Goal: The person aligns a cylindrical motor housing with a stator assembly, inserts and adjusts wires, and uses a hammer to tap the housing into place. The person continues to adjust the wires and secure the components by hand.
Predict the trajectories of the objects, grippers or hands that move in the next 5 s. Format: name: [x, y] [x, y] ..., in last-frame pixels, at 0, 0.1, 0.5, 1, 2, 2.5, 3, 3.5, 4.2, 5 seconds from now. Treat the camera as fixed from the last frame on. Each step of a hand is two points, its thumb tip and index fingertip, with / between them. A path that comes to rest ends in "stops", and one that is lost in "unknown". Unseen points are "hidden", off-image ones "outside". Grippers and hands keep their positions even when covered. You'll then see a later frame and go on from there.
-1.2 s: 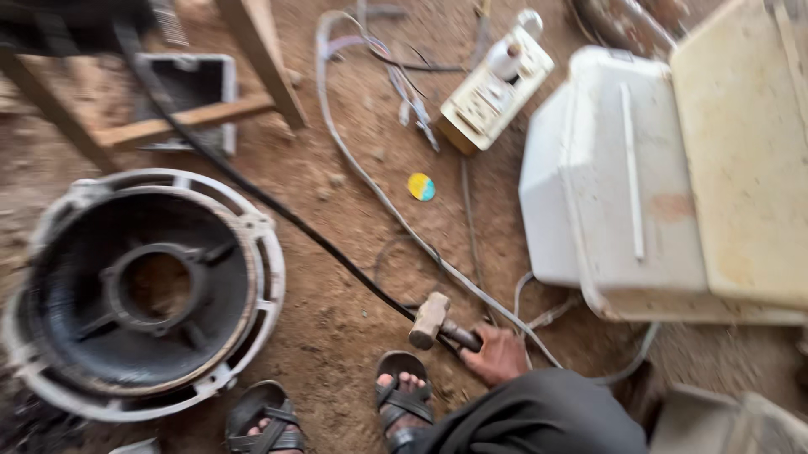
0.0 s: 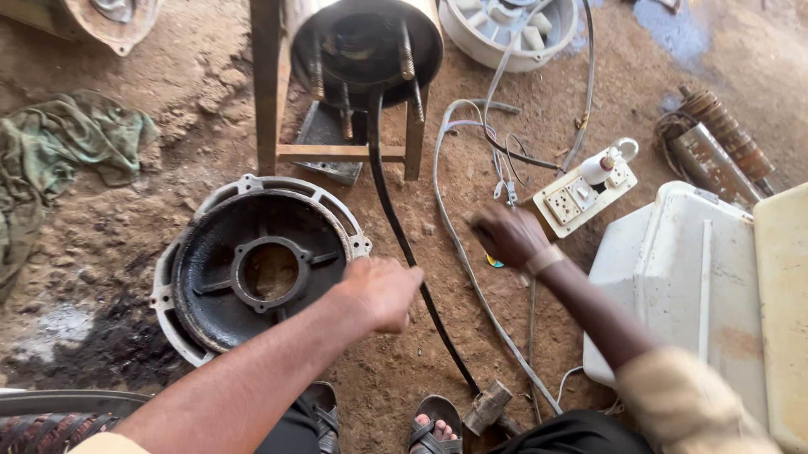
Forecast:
black rubber O-ring: hidden hidden [383, 181] [368, 168] [355, 102] [344, 87] [368, 83] [387, 72] [384, 65] [366, 63]
left hand: [389, 315]/[400, 289] [381, 301]/[394, 277] [325, 237]/[315, 199] [335, 204]/[302, 163] [294, 111]/[286, 113] [283, 90]/[266, 92] [291, 75]/[285, 76] [317, 77]/[293, 57] [301, 90]/[303, 89] [317, 21]/[292, 7]
right hand: [472, 226]/[485, 232] [447, 186]/[451, 188] [417, 159]/[410, 151] [417, 150]/[414, 142] [418, 99]/[419, 87] [409, 91]/[412, 78] [426, 82]/[431, 83] [448, 78]/[450, 79] [437, 40]/[447, 46] [426, 51]/[433, 54]

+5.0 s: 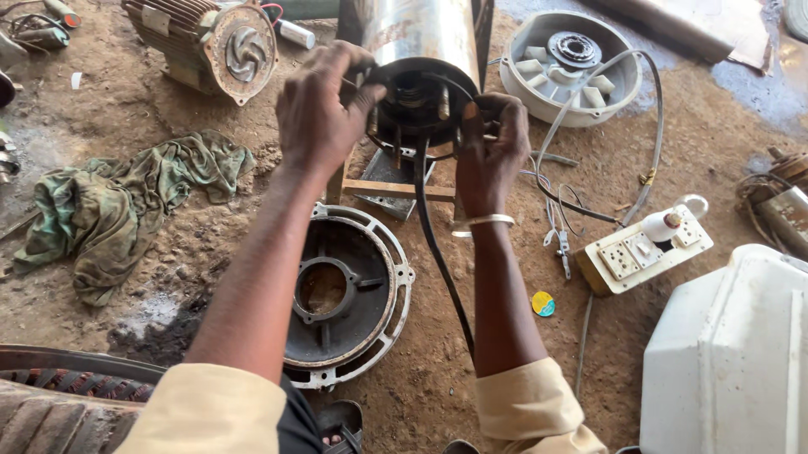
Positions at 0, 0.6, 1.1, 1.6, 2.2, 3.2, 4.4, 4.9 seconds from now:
black rubber O-ring: [420, 111] [425, 123] [428, 112] [428, 122] [422, 119] [413, 137] stops
thick black power cable: [436, 259] [436, 259] [443, 280] [449, 281] [448, 271] stops
left hand: [382, 78]/[365, 68] [388, 98]/[370, 79] [391, 87]/[375, 74] [389, 88]/[375, 79] [381, 90]/[365, 78] [366, 121]/[351, 121] [368, 123]/[347, 106] [369, 130]/[352, 104]
right hand: [471, 102]/[477, 104] [477, 121]/[485, 130] [419, 241]/[418, 249] [421, 214]/[410, 222] [420, 176]/[411, 182] [444, 166]/[461, 162] [459, 165]/[472, 153] [461, 163]/[461, 160]

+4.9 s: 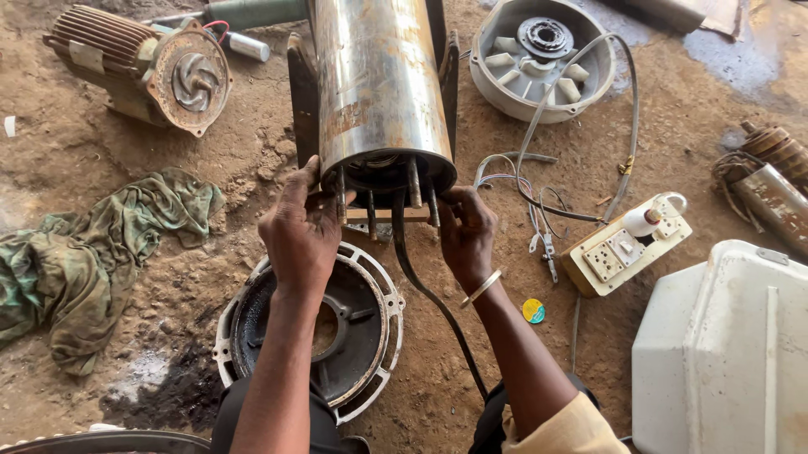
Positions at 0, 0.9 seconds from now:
right hand: [440, 200]/[440, 197] [468, 183]/[478, 174]

